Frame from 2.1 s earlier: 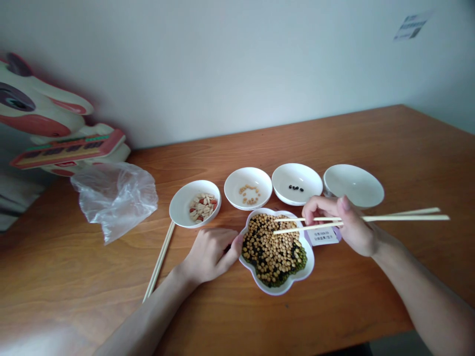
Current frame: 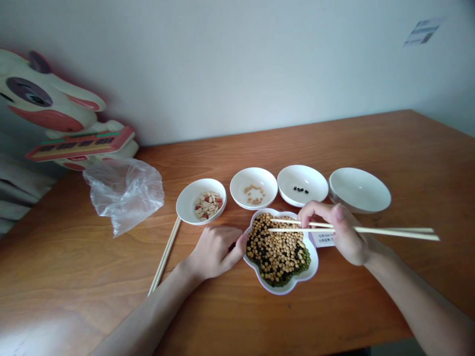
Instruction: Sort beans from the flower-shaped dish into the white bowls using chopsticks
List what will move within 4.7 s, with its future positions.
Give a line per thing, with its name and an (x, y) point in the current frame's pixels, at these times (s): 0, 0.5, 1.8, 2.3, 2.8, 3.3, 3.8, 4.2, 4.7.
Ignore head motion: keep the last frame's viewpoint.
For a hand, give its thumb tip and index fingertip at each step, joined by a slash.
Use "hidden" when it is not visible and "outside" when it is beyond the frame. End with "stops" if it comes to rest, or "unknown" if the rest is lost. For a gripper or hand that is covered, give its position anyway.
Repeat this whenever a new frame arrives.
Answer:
pair of wooden chopsticks: (343, 228) (340, 227) (336, 192) (364, 195) (352, 201) (349, 220) (347, 233) (349, 229) (346, 234)
right hand: (332, 209)/(307, 233) (318, 205)/(302, 232) (336, 186)/(338, 172) (351, 172)/(344, 197) (328, 184)/(316, 211) (328, 203)/(316, 234) (324, 217)/(311, 242) (325, 214)/(310, 239) (328, 218)/(309, 242)

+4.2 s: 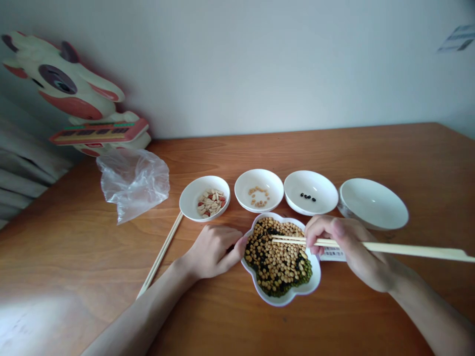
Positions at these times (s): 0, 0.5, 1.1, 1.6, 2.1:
pair of wooden chopsticks: (360, 246) (356, 251) (369, 248) (363, 221) (351, 248)
right hand: (334, 226)/(314, 251) (337, 232)/(313, 254) (358, 220)/(322, 251) (361, 190)/(316, 208) (335, 227)/(311, 253)

